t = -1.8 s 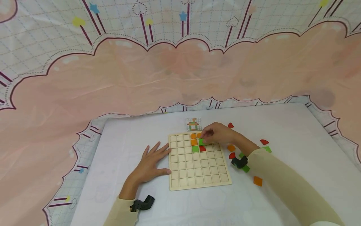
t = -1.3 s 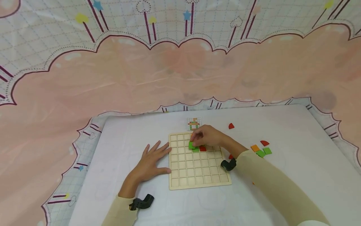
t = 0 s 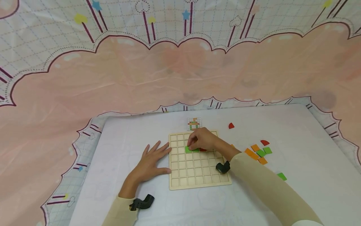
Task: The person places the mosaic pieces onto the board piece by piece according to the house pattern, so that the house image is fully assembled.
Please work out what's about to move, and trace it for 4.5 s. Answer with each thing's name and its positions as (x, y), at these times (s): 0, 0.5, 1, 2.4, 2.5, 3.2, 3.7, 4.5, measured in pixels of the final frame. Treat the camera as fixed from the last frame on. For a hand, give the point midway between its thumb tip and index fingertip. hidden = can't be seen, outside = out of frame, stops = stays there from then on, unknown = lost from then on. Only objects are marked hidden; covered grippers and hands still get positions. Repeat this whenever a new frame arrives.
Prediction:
red quarter-circle tile: (231, 126) (231, 126) (231, 126) (230, 126) (230, 126) (224, 128) (206, 132) (184, 144)
right hand: (184, 148) (188, 148) (200, 137) (226, 125) (227, 125) (222, 126) (204, 130) (181, 141)

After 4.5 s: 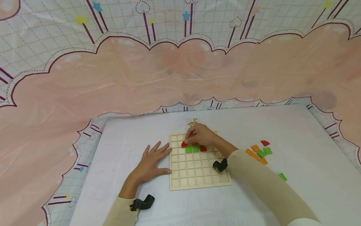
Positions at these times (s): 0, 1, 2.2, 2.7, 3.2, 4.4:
right hand: (182, 141) (180, 148) (187, 149) (202, 143) (220, 141) (229, 157)

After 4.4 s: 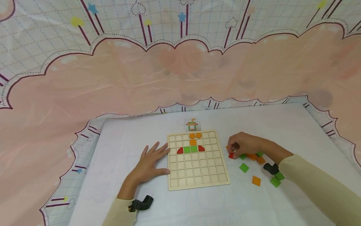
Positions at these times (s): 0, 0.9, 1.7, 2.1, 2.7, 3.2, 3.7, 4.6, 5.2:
red quarter-circle tile: (231, 156) (214, 151) (209, 154) stops
orange square tile: (228, 148) (228, 148) (228, 148) (228, 148) (228, 148) (228, 148) (230, 148) (222, 147) (205, 152)
right hand: (228, 156) (210, 150) (205, 154) (206, 155) (209, 153) (224, 144) (226, 148) (218, 145) (202, 149)

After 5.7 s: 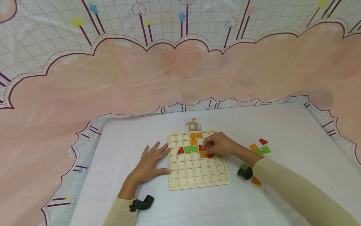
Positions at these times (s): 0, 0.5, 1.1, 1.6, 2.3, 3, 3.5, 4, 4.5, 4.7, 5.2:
orange square tile: (254, 147) (254, 147) (254, 147) (254, 147) (254, 147) (253, 145) (240, 141) (226, 142) (216, 145) (210, 145) (197, 151)
right hand: (200, 152) (199, 154) (207, 153) (226, 146) (248, 146) (248, 145) (235, 141) (221, 141) (210, 143) (205, 144) (194, 149)

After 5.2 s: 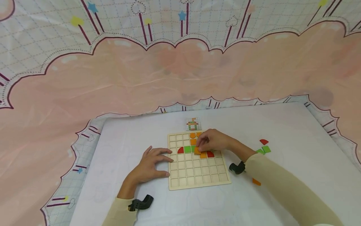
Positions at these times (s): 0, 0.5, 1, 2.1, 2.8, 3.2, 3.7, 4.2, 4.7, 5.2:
orange square tile: (248, 151) (248, 151) (248, 151) (248, 151) (248, 151) (248, 151) (249, 151) (241, 147) (220, 144) (202, 150)
right hand: (194, 149) (191, 153) (192, 154) (209, 151) (237, 150) (242, 152) (243, 152) (236, 145) (215, 143) (197, 147)

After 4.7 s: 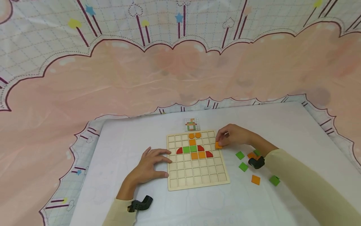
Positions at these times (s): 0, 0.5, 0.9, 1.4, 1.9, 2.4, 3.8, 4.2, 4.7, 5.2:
orange square tile: (218, 145) (200, 150) (190, 154) (187, 157) stops
orange square tile: (252, 156) (252, 156) (252, 156) (252, 156) (252, 156) (252, 156) (251, 157) (244, 149) (234, 144) (209, 145)
right hand: (213, 143) (196, 148) (186, 152) (183, 155) (184, 155) (188, 154) (245, 155) (240, 149) (229, 143) (204, 143)

